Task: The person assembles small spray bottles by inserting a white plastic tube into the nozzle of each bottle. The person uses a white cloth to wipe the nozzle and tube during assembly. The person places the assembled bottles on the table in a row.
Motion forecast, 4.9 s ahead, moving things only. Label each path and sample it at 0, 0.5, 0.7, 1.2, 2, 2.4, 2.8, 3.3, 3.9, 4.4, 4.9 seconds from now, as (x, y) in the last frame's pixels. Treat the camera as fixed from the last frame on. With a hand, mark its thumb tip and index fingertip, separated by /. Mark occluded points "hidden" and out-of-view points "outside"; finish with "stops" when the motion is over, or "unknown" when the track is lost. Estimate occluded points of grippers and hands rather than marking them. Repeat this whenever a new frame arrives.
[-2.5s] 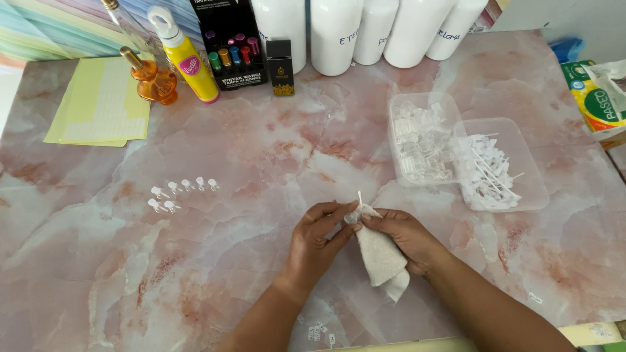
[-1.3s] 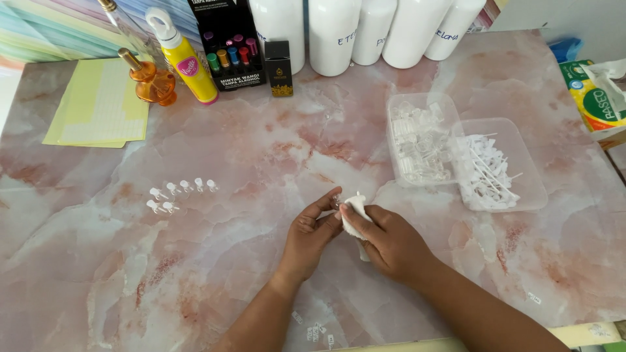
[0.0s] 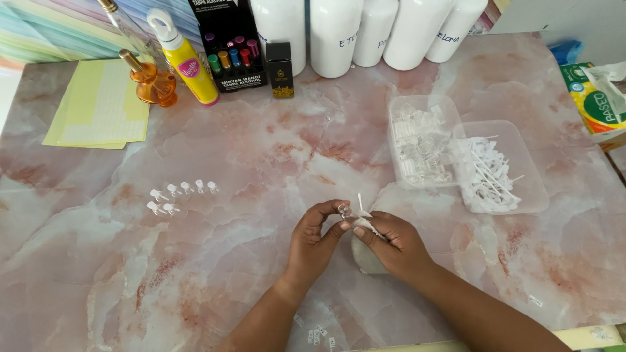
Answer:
white cloth: (368, 250) (398, 200) (389, 203) (441, 244) stops
white spray nozzle with tube: hidden hidden hidden hidden hidden hidden hidden hidden (486, 181) (366, 194) (360, 205)
left hand: (350, 223)/(344, 203) (349, 221)/(346, 207) (344, 222)/(345, 206) (344, 221)/(343, 202) (331, 217)/(320, 179) (474, 212)/(463, 173) (534, 162)/(486, 161) (540, 170)/(489, 163) (531, 206)/(512, 161) (368, 244)/(338, 189) (350, 226)/(349, 204)
right hand: (360, 224)/(350, 233) (393, 211)/(394, 212) (387, 217)/(386, 207) (358, 224)/(352, 197) (360, 222)/(357, 206) (503, 179)/(500, 167) (490, 192)/(482, 183) (497, 204)/(488, 190) (475, 183)/(478, 172) (368, 189)/(363, 183) (364, 212)/(360, 196)

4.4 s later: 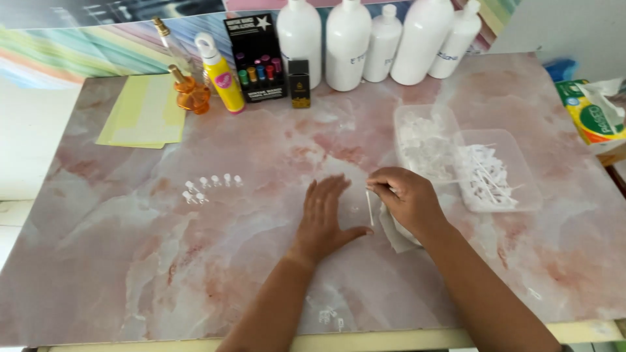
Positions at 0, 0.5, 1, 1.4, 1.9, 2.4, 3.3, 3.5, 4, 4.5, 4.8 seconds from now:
white spray nozzle with tube: (371, 185) (365, 196) (353, 197) (354, 195) (355, 192) (359, 194) (363, 195) (362, 193) (364, 200) (361, 201) (357, 191)
left hand: (373, 230)/(346, 180) (357, 220)/(356, 201) (359, 222)/(354, 195) (354, 218)/(349, 202) (354, 212)/(354, 198) (352, 212)/(354, 196) (357, 211)/(355, 192) stops
right hand: (372, 181)/(368, 176) (369, 203)/(366, 189) (363, 205)/(354, 195) (357, 209)/(347, 203) (363, 201)/(356, 195) (365, 200)/(365, 193) (366, 206)/(365, 179) (371, 199)/(364, 185) (369, 206)/(368, 206) (367, 203)/(370, 211) (358, 211)/(362, 195)

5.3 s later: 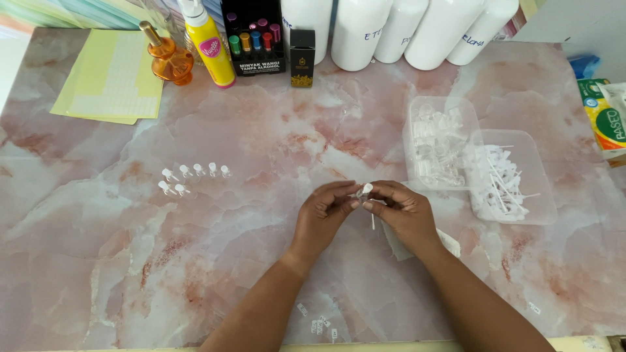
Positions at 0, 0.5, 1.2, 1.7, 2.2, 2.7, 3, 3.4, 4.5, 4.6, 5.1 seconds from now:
small clear vial: (359, 198) (358, 199) (203, 192) stops
white spray nozzle with tube: (367, 189) (363, 190) (199, 183) stops
left hand: (360, 200)/(358, 186) (358, 202)/(357, 188) (227, 219)/(179, 198) (221, 219)/(182, 198) (220, 218)/(185, 196) (280, 221)/(257, 200) (376, 200)/(377, 184) (372, 203)/(376, 187) (498, 133)/(475, 122) (486, 131)/(453, 126) (504, 144)/(464, 128)
right hand: (367, 205)/(368, 188) (361, 205)/(363, 189) (206, 199)/(203, 176) (210, 201)/(204, 177) (213, 199)/(206, 177) (276, 209)/(268, 189) (373, 205)/(372, 198) (367, 204)/(363, 202) (481, 149)/(485, 129) (465, 156)/(472, 133) (466, 153)/(477, 138)

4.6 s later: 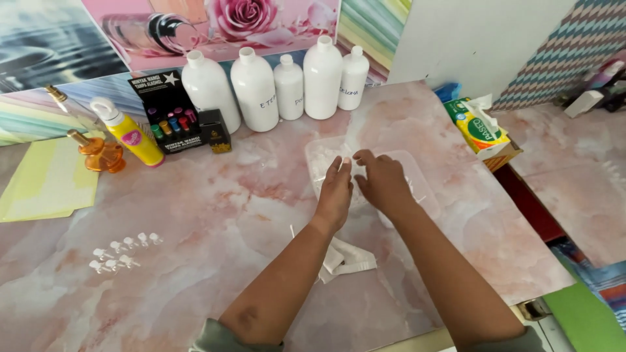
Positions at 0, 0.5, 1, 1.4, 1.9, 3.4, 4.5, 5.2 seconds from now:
white cloth: (345, 259) (345, 259) (345, 259) (345, 259) (313, 254) (291, 249) (283, 243) (310, 249)
small clear vial: hidden hidden (281, 230) (274, 236) (272, 239) (281, 241) (282, 242) (279, 238)
left hand: (349, 158)/(337, 159) (353, 166)/(338, 159) (282, 230)/(277, 213) (283, 243)/(276, 224) (277, 246)/(273, 229) (287, 252)/(283, 232) (284, 253)/(287, 235) (281, 248)/(280, 231)
right hand: (359, 180)/(358, 161) (351, 177)/(356, 164) (283, 244)/(275, 237) (286, 253)/(282, 231) (311, 227)/(318, 226) (298, 251)/(289, 242) (295, 250)/(284, 247) (297, 249)/(310, 243)

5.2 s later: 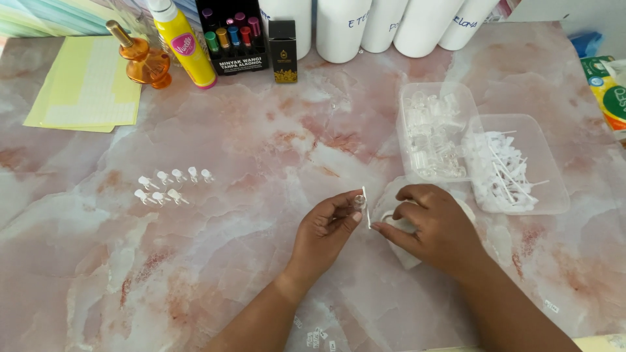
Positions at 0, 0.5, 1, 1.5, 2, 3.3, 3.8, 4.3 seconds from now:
white cloth: (403, 223) (409, 234) stops
small clear vial: (359, 201) (345, 205) (350, 207) (353, 214) (361, 211) (366, 215) (368, 219) (364, 212)
white cotton swab: (367, 207) (367, 196) (375, 205) (372, 209) (382, 207) (383, 214) (387, 216) (389, 206)
left hand: (361, 214)/(360, 192) (353, 210)/(350, 191) (355, 214)/(359, 198) (363, 223)/(360, 203) (366, 225)/(363, 205) (363, 222)/(365, 207) (370, 227)/(367, 209) (363, 221)/(360, 202)
right hand: (380, 218)/(396, 214) (374, 206)/(378, 206) (386, 206)/(383, 203) (387, 211)/(380, 193) (396, 210)/(402, 204) (393, 214)/(393, 207) (392, 215)/(391, 212) (398, 195)/(394, 204)

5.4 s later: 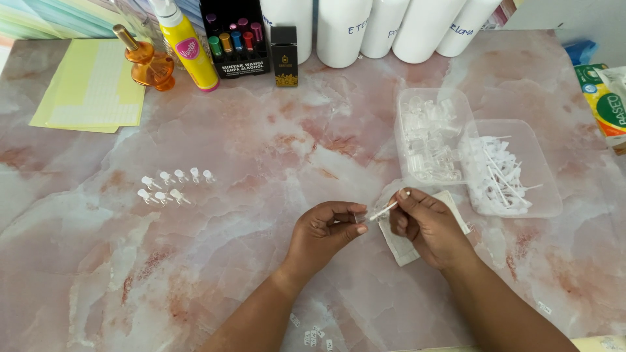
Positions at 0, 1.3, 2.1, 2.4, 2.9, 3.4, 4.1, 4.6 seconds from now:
small clear vial: (367, 217) (363, 219) (360, 216) stops
white cotton swab: (388, 207) (387, 212) (380, 213) (383, 209) (383, 207) (377, 212) stops
left hand: (365, 229)/(361, 210) (356, 213)/(363, 206) (362, 224)/(359, 208) (366, 232)/(363, 211) (364, 228)/(362, 202) (358, 220)/(356, 203) (361, 220)/(360, 204) (363, 223)/(360, 204)
right hand: (399, 188)/(390, 205) (399, 203)/(391, 214) (385, 208)/(379, 211) (396, 201)/(387, 210) (392, 197)/(387, 204) (386, 209)/(380, 209) stops

